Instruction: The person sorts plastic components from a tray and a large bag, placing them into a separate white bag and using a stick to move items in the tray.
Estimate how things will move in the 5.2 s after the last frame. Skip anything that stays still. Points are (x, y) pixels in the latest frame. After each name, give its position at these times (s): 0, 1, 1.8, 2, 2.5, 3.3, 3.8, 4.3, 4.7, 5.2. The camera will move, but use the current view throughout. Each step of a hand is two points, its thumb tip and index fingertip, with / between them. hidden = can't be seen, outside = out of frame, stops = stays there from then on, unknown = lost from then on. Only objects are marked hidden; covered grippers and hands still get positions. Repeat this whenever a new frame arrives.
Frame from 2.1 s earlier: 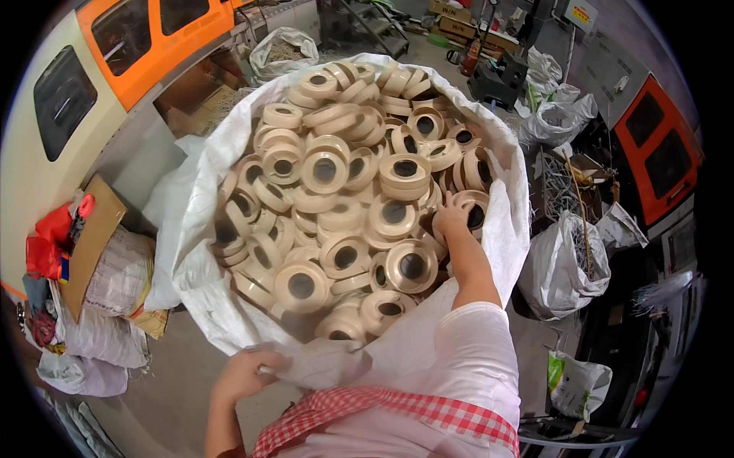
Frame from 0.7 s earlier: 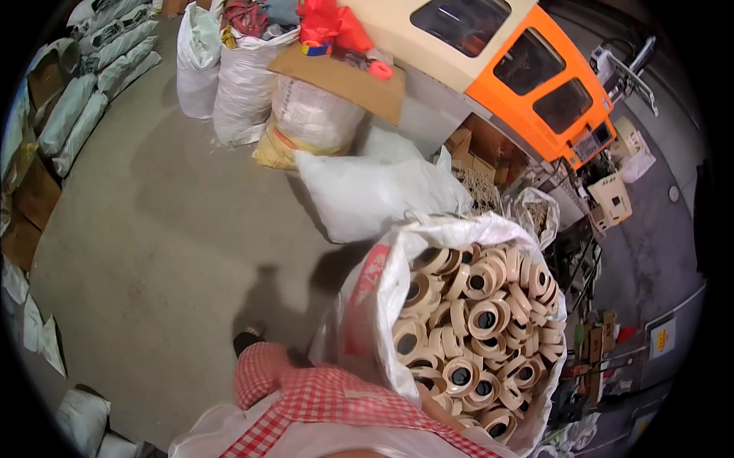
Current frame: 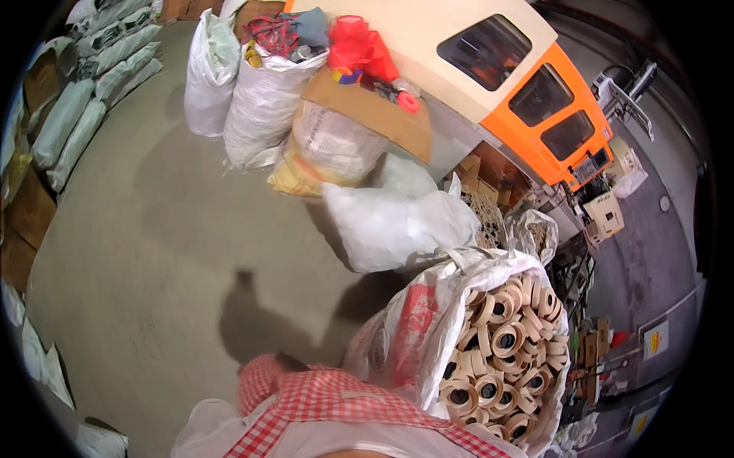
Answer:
large white bulk bag of beige lids: (470, 349) (475, 365) (479, 347) (479, 349) (484, 351) (473, 371) (475, 399) (480, 419) (490, 413) (496, 409)
left hand: (250, 382)/(246, 384) (457, 270)/(453, 252) (482, 243)/(478, 239) (482, 244)/(474, 236) (455, 344)/(465, 341) (454, 406)/(459, 398) (432, 452)/(420, 444) (517, 428)/(503, 431) (549, 452)/(545, 450) outside
right hand: (432, 390)/(432, 390) (496, 372)/(497, 373) (484, 301)/(492, 302) (480, 289)/(479, 283) (482, 356)/(490, 348) outside outside outside outside outside

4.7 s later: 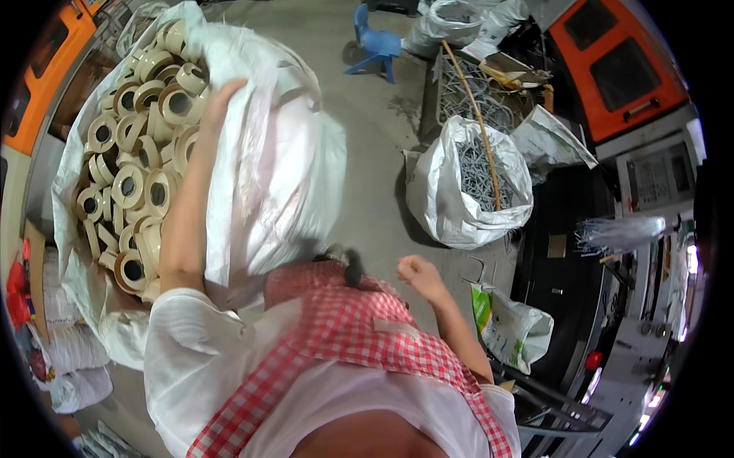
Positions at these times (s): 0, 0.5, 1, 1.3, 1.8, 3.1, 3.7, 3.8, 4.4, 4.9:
large white bulk bag of beige lids: (195, 172) (199, 156) (189, 146) (195, 148) (237, 137) (452, 32) stops
long wooden stick: (482, 124) (482, 124) (482, 124) (482, 124) (482, 124) (482, 124) (457, 84) (461, 91) (485, 101) (480, 98)
left hand: (241, 79)/(252, 78) (379, 129)/(351, 116) (289, 131)/(269, 121) (327, 143)/(299, 129) (376, 154)/(357, 154) (274, 141)/(256, 122) outside (375, 9)/(370, 9) (408, 37)/(403, 40) (416, 20)/(414, 23)
right hand: (400, 264)/(400, 263) (380, 76)/(373, 73) (276, 121)/(262, 122) (320, 118)/(307, 115) (385, 92)/(380, 93) (368, 48)/(366, 47) (437, 68)/(437, 65) (446, 74)/(447, 73) (457, 57)/(457, 58) (458, 49)/(458, 52)

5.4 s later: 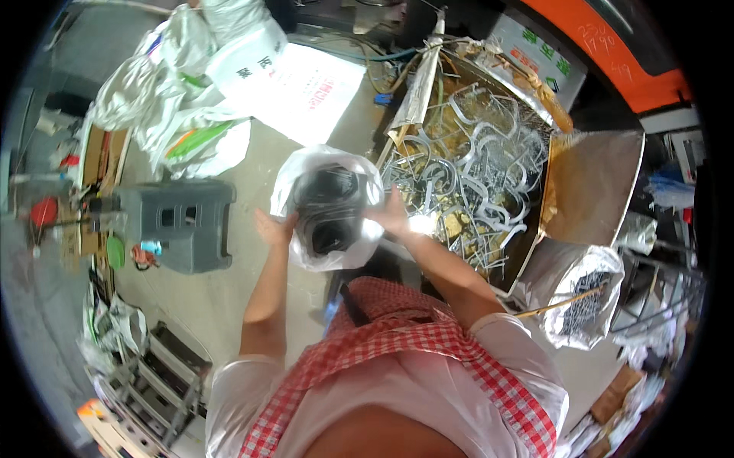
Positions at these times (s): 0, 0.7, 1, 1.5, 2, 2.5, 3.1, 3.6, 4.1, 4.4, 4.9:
white woven sack of grey handles: (328, 208) (299, 198) (322, 198) (313, 183) stops
long wooden stick: (553, 305) (553, 305) (553, 305) (553, 305) (553, 305) (553, 305) (553, 305) (550, 355) (540, 332) stops
left hand: (291, 215)/(258, 209) (242, 190)/(248, 195) (265, 189)/(259, 182) (364, 306)/(361, 298) (330, 340)/(326, 338) (385, 284)/(385, 280) (430, 245)/(432, 241) (416, 241)/(418, 234) (412, 249)/(412, 243) (425, 263)/(424, 260) (423, 230)/(422, 228)
right hand: (365, 210)/(395, 184) (346, 216)/(351, 201) (370, 217)/(383, 206) (419, 320)/(417, 320) (429, 356)/(428, 355) (428, 327)/(426, 324) (446, 266)/(452, 263) (543, 362)/(553, 364) (507, 301)/(510, 297) (447, 243)/(449, 237) (394, 226)/(390, 221)

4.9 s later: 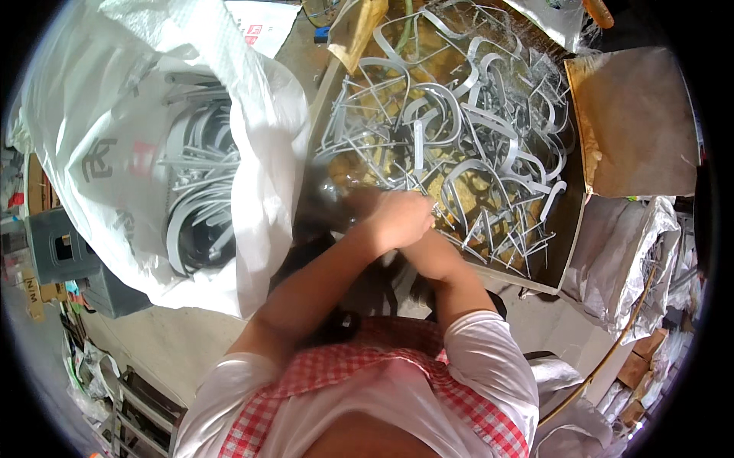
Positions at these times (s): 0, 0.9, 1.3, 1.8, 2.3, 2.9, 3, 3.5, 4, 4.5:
bunch of curved grey plastic handles: hidden (412, 179) (397, 183) (413, 213) (398, 179) (411, 158) (401, 160) (435, 196) (440, 248) (428, 244)
left hand: (426, 216)/(423, 213) (435, 211)/(423, 201) (422, 220)/(411, 212) (416, 258)/(413, 257) (426, 210)/(411, 208) (398, 116)/(427, 121) (405, 127)/(430, 125) (434, 294)/(453, 274) (408, 318)/(412, 311) (396, 329)/(392, 313)
right hand: (370, 217)/(362, 209) (479, 167)/(479, 161) (457, 133)/(459, 142) (411, 126)/(412, 125) (492, 106)/(492, 97) (420, 204)/(414, 192) (412, 205)/(404, 193) (524, 159)/(504, 164) (472, 162)/(479, 148) (452, 162)/(437, 176)

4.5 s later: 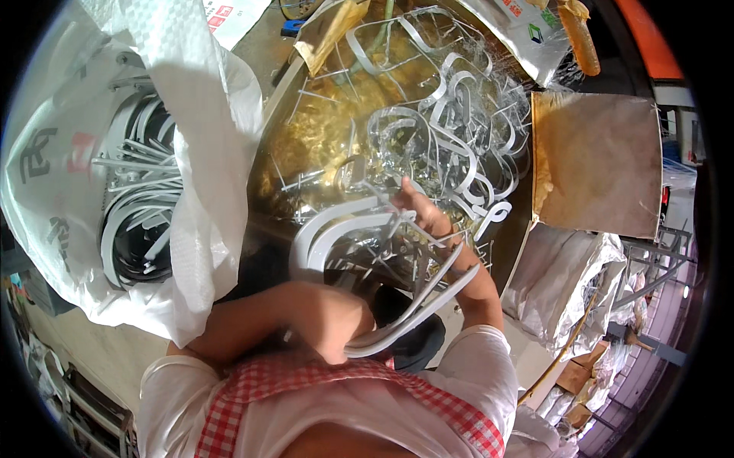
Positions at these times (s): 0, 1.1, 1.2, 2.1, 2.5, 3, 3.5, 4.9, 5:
bunch of curved grey plastic handles: (373, 273) (389, 193) (399, 191) (425, 211) (405, 196) (422, 222) (397, 199) (361, 174) (377, 170)
left hand: (339, 357)/(334, 340) (382, 292)/(397, 265) (390, 283)/(403, 254) (396, 285)/(386, 268) (382, 263)/(379, 255) (371, 274)/(376, 272) (410, 259)/(413, 243) (394, 164)/(399, 151) (410, 185)/(411, 161)
right hand: (400, 180)/(382, 191) (558, 139)/(556, 121) (566, 143)/(563, 126) (600, 203)/(592, 205) (556, 207)/(552, 181) (505, 249)/(497, 211) (520, 199)/(522, 191) (512, 230)/(508, 226) (503, 220)/(495, 220)

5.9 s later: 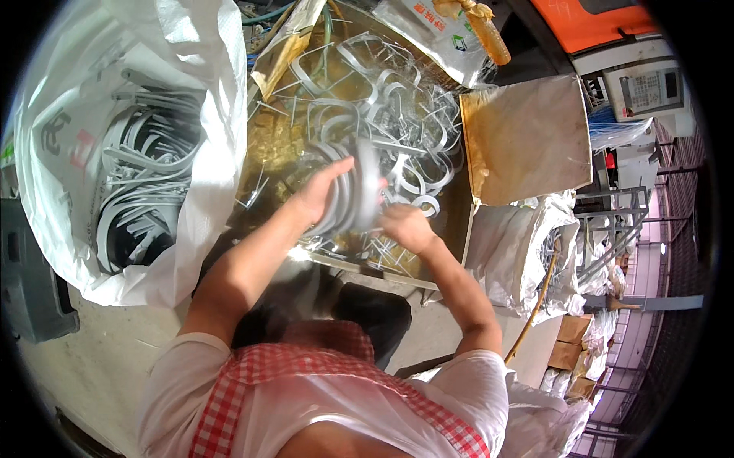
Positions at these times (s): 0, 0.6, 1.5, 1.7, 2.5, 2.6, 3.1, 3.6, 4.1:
bunch of curved grey plastic handles: (344, 189) (353, 192) (358, 220) (359, 221) (386, 137) (394, 140) (376, 128) (367, 120) (384, 120)
left hand: (352, 157)/(378, 170) (365, 219)/(393, 212) (348, 219)/(381, 212) (352, 223)/(381, 221) (363, 178)/(322, 125) (360, 178)/(331, 122) (349, 164)/(350, 160) (344, 157)/(311, 121) (353, 168)/(355, 159)
right hand: (382, 230)/(385, 225) (403, 176)/(407, 141) (376, 196)/(365, 173) (379, 195)/(375, 175) (413, 167)/(407, 159) (421, 176)/(409, 167) (472, 181)/(420, 154) (389, 157)/(378, 152) (402, 194)/(400, 177)

